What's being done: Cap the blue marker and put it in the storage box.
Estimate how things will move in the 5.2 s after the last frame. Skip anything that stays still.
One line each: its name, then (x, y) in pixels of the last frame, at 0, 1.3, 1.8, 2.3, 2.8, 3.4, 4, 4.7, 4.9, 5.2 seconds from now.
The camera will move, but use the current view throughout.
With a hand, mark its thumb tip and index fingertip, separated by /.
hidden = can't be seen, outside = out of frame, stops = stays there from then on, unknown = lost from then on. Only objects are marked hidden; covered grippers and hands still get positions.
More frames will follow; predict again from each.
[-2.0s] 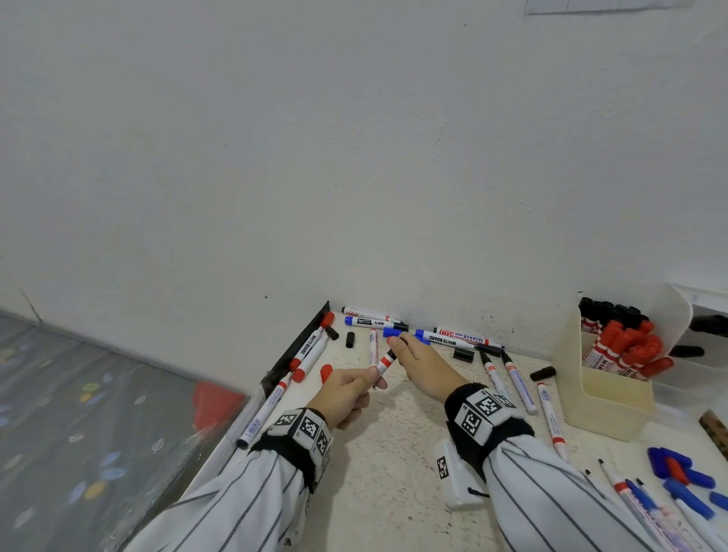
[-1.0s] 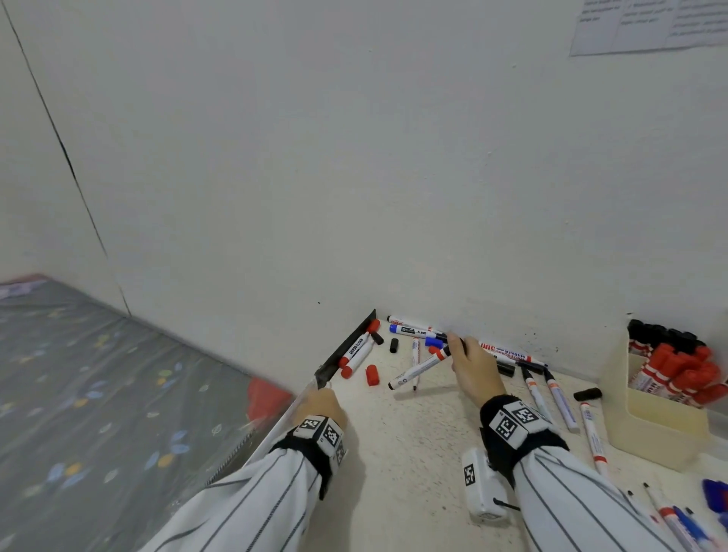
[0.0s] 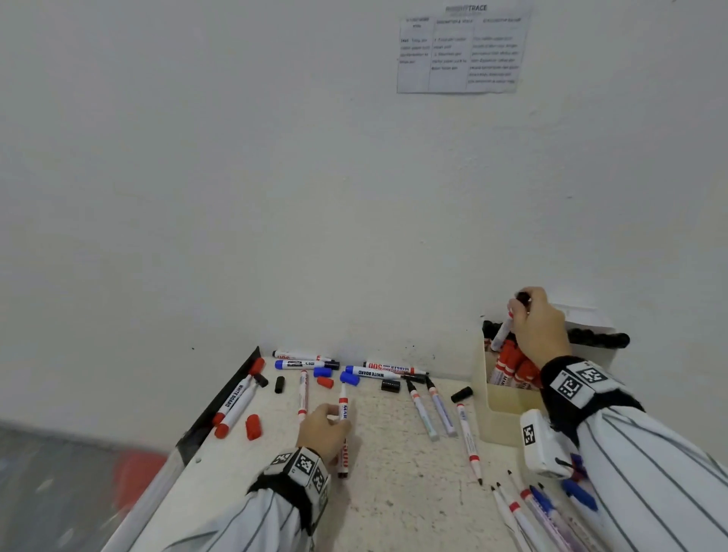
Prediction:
white marker with black cap: (508, 323) (487, 334) hidden hidden hidden hidden hidden hidden hidden hidden
white marker with black tip: (344, 432) (317, 419) (256, 415) (264, 413) (273, 399) (334, 411) (392, 422) (513, 439) (591, 437) (581, 435)
black marker cap: (332, 364) (332, 364) (332, 364) (334, 369) (347, 346) (364, 386) (400, 406) (533, 403) (617, 391) (609, 390)
left hand: (344, 419)/(340, 409) (320, 410)/(318, 404) (260, 405)/(258, 398) (268, 402)/(267, 396) (278, 398)/(278, 391) (325, 414)/(336, 398) (394, 413)/(392, 443) (493, 472)/(471, 442) (521, 525)/(520, 519) outside/(532, 537)
right hand: (517, 297)/(519, 294) (487, 339)/(487, 323) (351, 359)/(341, 346) (335, 366)/(325, 366) (338, 348)/(338, 342) (358, 397)/(352, 387) (394, 386)/(404, 413) (530, 381)/(535, 400) (607, 385)/(603, 394) (602, 383)/(597, 390)

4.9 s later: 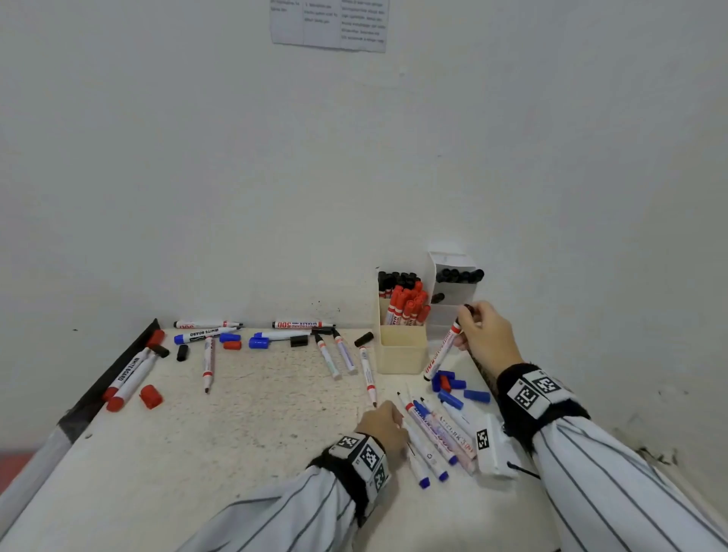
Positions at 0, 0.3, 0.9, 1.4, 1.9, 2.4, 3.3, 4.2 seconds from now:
white marker with black tip: (445, 348) (437, 347) (393, 288) (381, 297) (383, 308) hidden hidden hidden
black marker cap: (468, 312) (462, 312) (409, 268) (382, 278) (384, 293) hidden hidden hidden
white marker with blue end: (413, 459) (406, 450) (337, 404) (310, 398) (311, 390) (337, 398) (363, 385) (388, 392)
short blue marker cap: hidden hidden hidden hidden hidden hidden (440, 369) (404, 379)
left hand: (401, 428)/(400, 424) (415, 446)/(408, 435) (341, 394)/(345, 377) (315, 392)/(304, 359) (307, 381)/(306, 363) (336, 385)/(337, 371) (363, 390)/(362, 382) (386, 391)/(395, 383)
right hand: (460, 308)/(457, 315) (456, 307)/(452, 313) (407, 267)/(403, 267) (386, 281)/(387, 278) (393, 294)/(387, 282) (455, 308)/(451, 315) (429, 389)/(431, 380) (408, 370)/(403, 373)

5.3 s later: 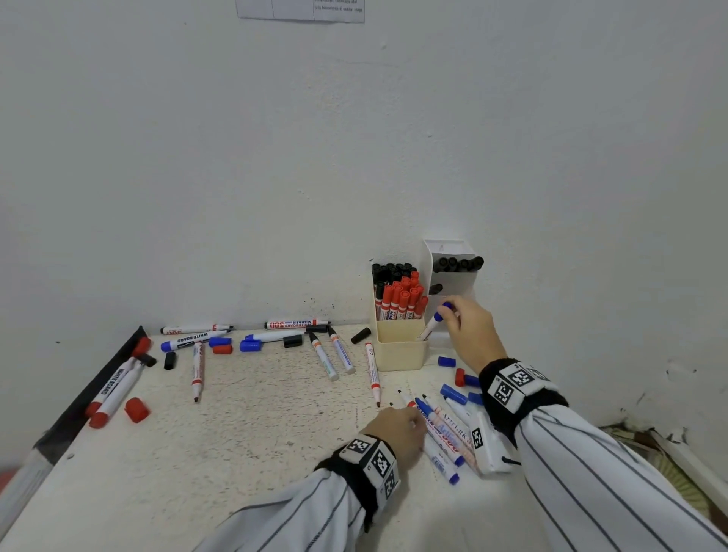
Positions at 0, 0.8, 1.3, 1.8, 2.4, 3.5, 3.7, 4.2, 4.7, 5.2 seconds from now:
white marker with blue end: (433, 324) (423, 336) stops
short blue marker cap: (445, 310) (432, 326) stops
white marker with blue end: (433, 452) (347, 412) (355, 417) (362, 416) (370, 414) (401, 387) (404, 386) (401, 394) (403, 392) (420, 395)
short blue marker cap: hidden hidden hidden (480, 383) (475, 371) (435, 358) (443, 362) (439, 370) (436, 365) (438, 376)
left hand: (418, 422)/(425, 426) (350, 395)/(337, 377) (358, 399)/(349, 383) (368, 396)/(362, 383) (378, 394)/(373, 383) (395, 389)/(408, 376) (397, 387)/(410, 375) (394, 394)/(410, 382) (397, 392)/(414, 381) (423, 398)/(430, 398)
right hand: (443, 306)/(440, 311) (439, 314)/(435, 303) (453, 394)/(454, 386) (483, 390)/(471, 382) (474, 379)/(471, 375) (438, 357)/(433, 346) (436, 365)/(423, 349) (436, 376)/(424, 363) (436, 367)/(433, 355) (431, 352)/(441, 382)

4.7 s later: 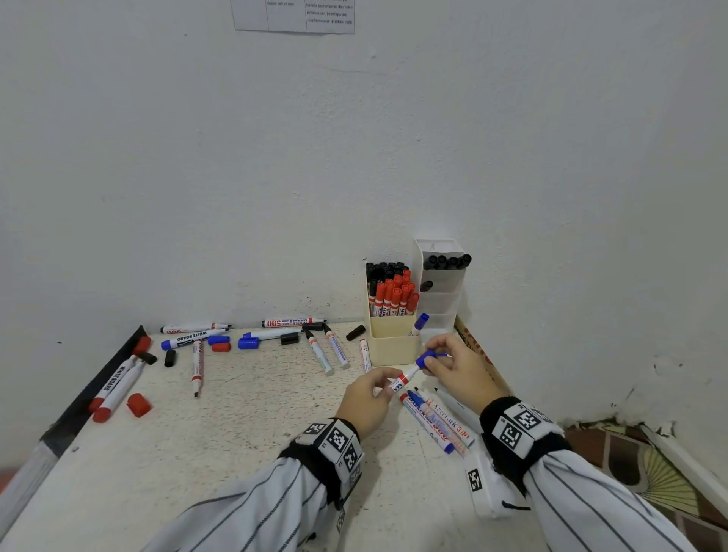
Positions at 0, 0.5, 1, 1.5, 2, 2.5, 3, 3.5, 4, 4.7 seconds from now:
white marker with blue end: (396, 385) (411, 388) (415, 363) (413, 316) (408, 330) stops
short blue marker cap: (427, 359) (429, 368) (423, 343) (428, 291) (415, 320) stops
white marker with blue end and red lettering: (428, 423) (428, 423) (428, 423) (435, 434) (404, 439) (367, 403) (339, 406) (346, 409) (347, 409) (352, 410)
left hand: (389, 383)/(405, 373) (413, 388)/(421, 388) (419, 360)/(429, 369) (419, 406)/(423, 408) (409, 409)/(408, 405) (368, 381)/(363, 369) (341, 384)/(333, 373) (349, 388)/(342, 377) (349, 389)/(341, 376) (357, 390)/(348, 377)
right hand: (426, 359)/(423, 347) (421, 344)/(431, 372) (414, 325)/(419, 344) (424, 292)/(421, 286) (437, 299)/(433, 306) (446, 362)/(449, 370) (450, 368)/(437, 357) (459, 387)/(449, 373) (461, 370)/(455, 364) (455, 363)/(448, 358)

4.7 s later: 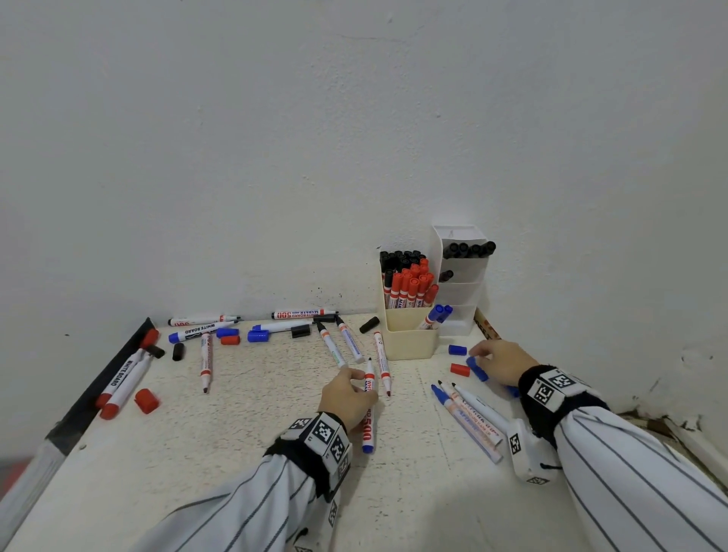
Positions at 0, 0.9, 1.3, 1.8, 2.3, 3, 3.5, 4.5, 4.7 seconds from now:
white marker with blue end and red lettering: (369, 406) (387, 382) (416, 388) (432, 388) (450, 388) (436, 296) (423, 321) stops
short blue marker cap: (457, 351) (482, 330) (453, 356) (452, 375) (465, 373) (466, 272) (434, 312) stops
pale marker with blue neck: (465, 422) (465, 422) (465, 422) (465, 422) (465, 422) (469, 425) (442, 408) (409, 382) (412, 386)
long blue marker cap: hidden (513, 386) hidden hidden hidden hidden hidden (487, 343) (478, 341)
left hand: (374, 387)/(365, 373) (396, 381)/(394, 376) (419, 387)/(421, 383) (435, 387)/(439, 396) (455, 372)/(466, 402) (469, 416)/(468, 411) (463, 424)/(449, 420) (405, 391)/(414, 386) (410, 391)/(411, 375)
right hand: (478, 358)/(469, 353) (471, 329)/(467, 329) (456, 359)/(451, 348) (446, 348)/(466, 382) (461, 346)/(464, 375) (462, 272)/(458, 265) (430, 312)/(428, 303) (483, 344)/(491, 344) (480, 335)/(472, 332)

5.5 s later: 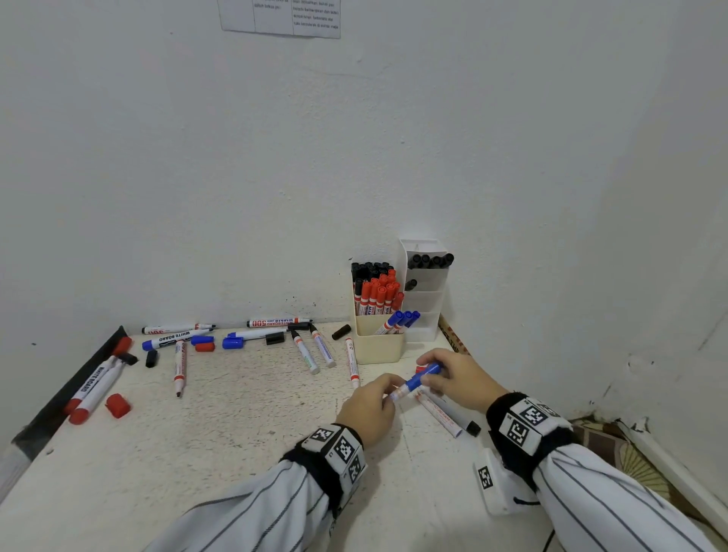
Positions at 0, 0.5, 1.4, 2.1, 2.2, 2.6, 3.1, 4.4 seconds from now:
pale marker with blue neck: (397, 394) (421, 386) (461, 333) (395, 304) (391, 308) (374, 327) stops
long blue marker cap: (428, 372) (434, 372) (489, 312) (415, 285) (404, 293) (385, 319) stops
white marker with faded red lettering: (439, 414) (439, 414) (446, 422) (399, 416) (395, 415) (376, 402) (350, 379) (362, 387)
long blue marker cap: (449, 369) (449, 369) (449, 369) (449, 369) hidden hidden hidden (418, 341)
left hand: (394, 391)/(406, 381) (425, 377)/(429, 381) (444, 412)/(447, 405) (409, 417)/(400, 404) (404, 415)/(397, 401) (375, 396)/(366, 378) (341, 380)/(352, 379) (366, 391)/(360, 385)
right hand: (421, 377)/(417, 372) (427, 347)/(438, 375) (488, 305)/(487, 310) (413, 285)/(408, 284) (402, 292)/(398, 289) (387, 313)/(386, 315) (390, 316)/(381, 311) (422, 342)/(417, 334)

